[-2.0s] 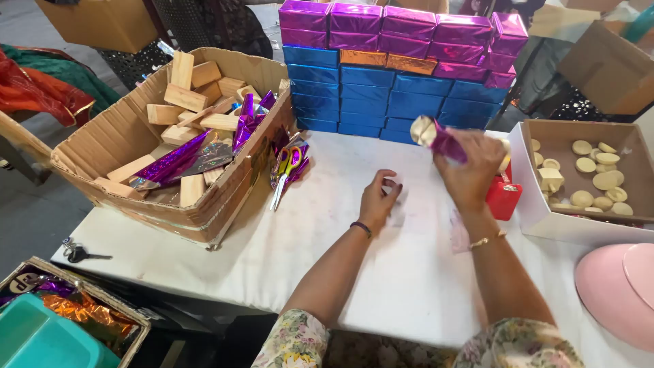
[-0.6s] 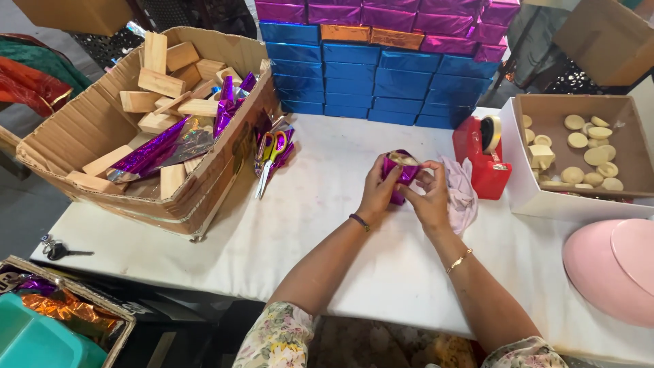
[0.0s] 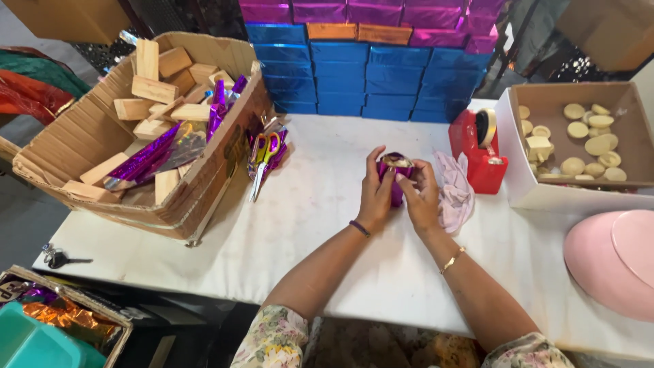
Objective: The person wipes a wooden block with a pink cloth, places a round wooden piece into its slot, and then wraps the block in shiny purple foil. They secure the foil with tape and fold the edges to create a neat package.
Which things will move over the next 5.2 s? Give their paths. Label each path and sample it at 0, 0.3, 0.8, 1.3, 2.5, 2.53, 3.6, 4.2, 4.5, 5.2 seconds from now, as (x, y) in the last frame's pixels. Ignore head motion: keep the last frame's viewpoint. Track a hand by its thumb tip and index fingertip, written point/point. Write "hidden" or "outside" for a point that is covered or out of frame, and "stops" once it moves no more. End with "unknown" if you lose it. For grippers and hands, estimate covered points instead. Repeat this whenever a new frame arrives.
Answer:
purple foil-wrapped block: (394, 176) (399, 178) (402, 180) (396, 184) (391, 184) (391, 182) (389, 186) (389, 190) (392, 188) (398, 180)
left hand: (391, 169)/(383, 146) (391, 170)/(387, 146) (390, 172)/(388, 145) (370, 162)/(375, 142) (390, 173)/(393, 158) (390, 174)/(393, 159) (385, 175)/(387, 155) (384, 176)/(386, 173) (391, 186)/(394, 171) (401, 181)/(405, 170)
right hand: (399, 177)/(407, 164) (401, 176)/(400, 169) (401, 175)/(401, 169) (404, 178)/(397, 172) (403, 175)/(396, 164) (403, 175)/(397, 164) (400, 176)/(393, 164) (395, 190)/(393, 171) (400, 184)/(397, 172) (410, 179)/(410, 170)

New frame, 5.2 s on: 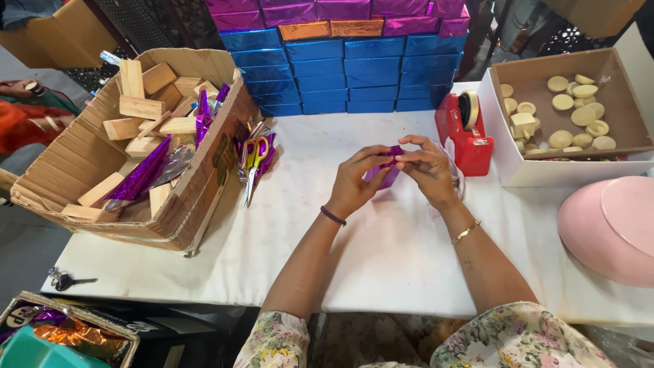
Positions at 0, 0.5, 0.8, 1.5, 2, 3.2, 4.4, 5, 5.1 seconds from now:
purple foil-wrapped block: (385, 169) (383, 164) (384, 165) (383, 163) (382, 163) (383, 148) (394, 154) (395, 160) (396, 160)
piece of clear tape: hidden hidden hidden (486, 129) (493, 142) (408, 158) (401, 157) stops
left hand: (388, 169)/(390, 158) (382, 165)/(385, 157) (384, 166)/(387, 158) (384, 163)/(386, 155) (382, 163)/(384, 154) (383, 159)/(388, 150) (393, 165)/(400, 153) (400, 165)/(395, 148) (400, 165)/(394, 148)
right hand: (398, 166)/(397, 158) (462, 138)/(460, 135) (485, 132)/(495, 132) (492, 134)/(508, 119) (490, 155)/(506, 140) (407, 158)/(408, 154) (407, 157)/(420, 143) (407, 158)/(424, 145) (407, 160)/(421, 150)

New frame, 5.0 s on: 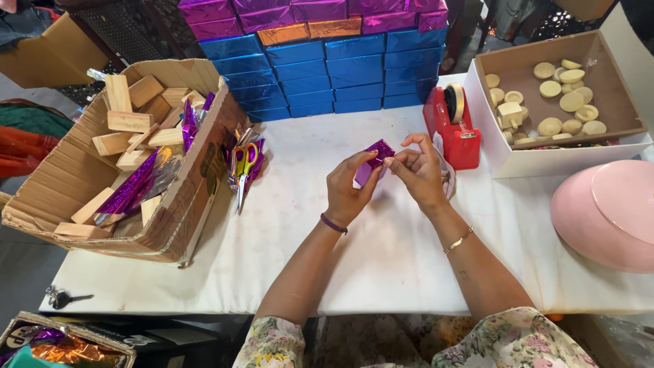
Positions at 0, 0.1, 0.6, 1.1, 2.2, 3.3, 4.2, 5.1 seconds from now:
purple foil-wrapped block: (373, 163) (374, 163) (373, 167) (377, 171) outside outside stops
pink cloth: (446, 170) (446, 170) (446, 170) (446, 170) (446, 170) (446, 170) (416, 168) (414, 167)
left hand: (379, 167)/(371, 151) (378, 167)/(370, 151) (376, 166)/(359, 142) (348, 176)/(335, 134) (340, 175)/(343, 156) (342, 174)/(344, 157) (114, 188)/(102, 182) (169, 200)/(163, 193)
right hand: (387, 159)/(403, 144) (387, 161)/(401, 150) (388, 159)/(402, 165) (371, 195)/(380, 165) outside (363, 125)/(361, 101) (396, 176)/(400, 166) (398, 176)/(399, 167)

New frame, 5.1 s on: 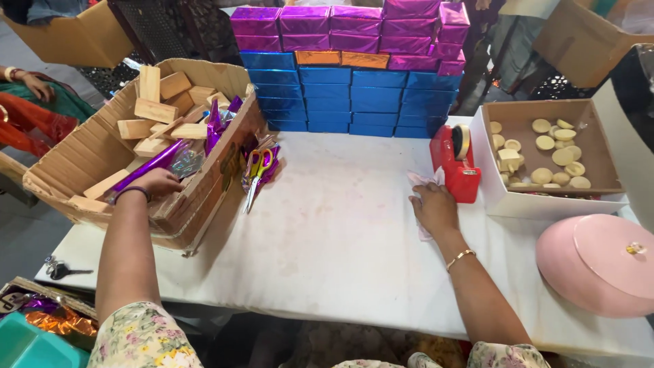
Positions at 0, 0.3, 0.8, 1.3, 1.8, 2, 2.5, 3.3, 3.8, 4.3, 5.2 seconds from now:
pink cloth: (424, 192) (426, 195) (415, 200) (388, 195) (388, 188) (392, 187) (409, 175) (381, 210) (379, 199) stops
slotted wooden block with swivel lid: (174, 193) (165, 190) (142, 155) (316, 155) (378, 212) (376, 213) (365, 192) (362, 188) (362, 189) (364, 196) (359, 186)
left hand: (184, 189)/(179, 181) (178, 192)/(177, 195) (160, 163)/(133, 153) (319, 150)/(316, 143) (375, 189)/(389, 184) (375, 189)/(389, 189) (355, 182)/(357, 176) (373, 189)/(351, 165) (358, 176)/(365, 185) (358, 177)/(365, 184) (364, 182)/(366, 172)
right hand: (413, 197)/(415, 188) (413, 205)/(416, 189) (413, 207)/(424, 197) (391, 198)/(389, 180) (384, 197)/(379, 173) (398, 201)/(381, 182) (409, 177)/(418, 157) (371, 203)/(365, 200) (367, 207)/(359, 195) stops

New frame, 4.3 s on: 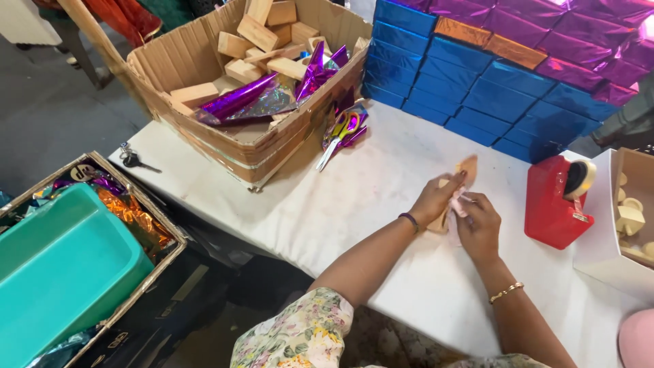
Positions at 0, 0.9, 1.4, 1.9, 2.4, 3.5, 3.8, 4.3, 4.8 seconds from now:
pink cloth: (458, 206) (469, 207) (473, 204) (465, 202) (465, 219) (452, 236) (463, 219) (460, 211) (455, 222)
slotted wooden block with swivel lid: (450, 196) (461, 186) (463, 187) (455, 194) (463, 189) (477, 202) (461, 192) (454, 195) (456, 188)
left hand: (464, 177)/(462, 186) (480, 187)/(480, 176) (482, 184)/(484, 180) (468, 177)/(474, 187) (483, 200)/(475, 183) (493, 214)/(487, 188) (478, 188)/(478, 191) (470, 183)/(472, 189) (475, 192)/(473, 190)

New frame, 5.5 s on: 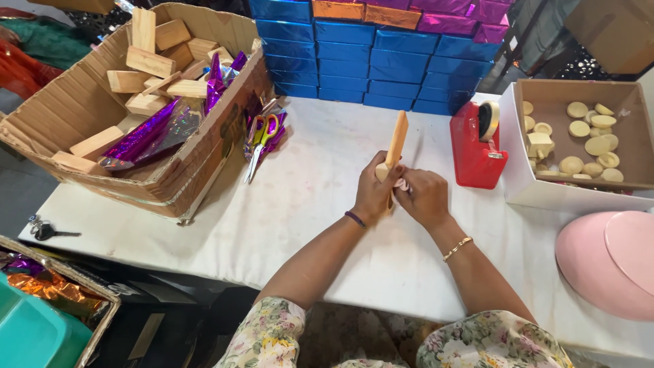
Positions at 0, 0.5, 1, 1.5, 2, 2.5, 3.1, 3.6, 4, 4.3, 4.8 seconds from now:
pink cloth: (401, 185) (392, 189) (398, 186) (400, 186) (388, 188) (408, 188) (379, 198) (379, 195) (380, 196) (383, 200) (378, 192)
slotted wooden block with swivel lid: (387, 168) (381, 170) (386, 167) (388, 166) (377, 157) (395, 173) (364, 152) (367, 152) stops
left hand: (401, 164)/(400, 162) (387, 156)/(396, 159) (400, 162)/(397, 167) (397, 161)/(402, 164) (386, 153)/(392, 155) (412, 178)/(401, 160) (362, 148)/(374, 145) (370, 144)/(379, 145) (369, 145)/(380, 146) (379, 154)/(384, 151) (367, 144)/(381, 149)
right hand: (396, 184)/(402, 182) (399, 187)/(395, 170) (398, 189)/(397, 177) (400, 186)/(398, 175) (391, 184)/(393, 180) (406, 175)/(393, 175) (381, 195)/(374, 185) (386, 198)/(378, 184) stops

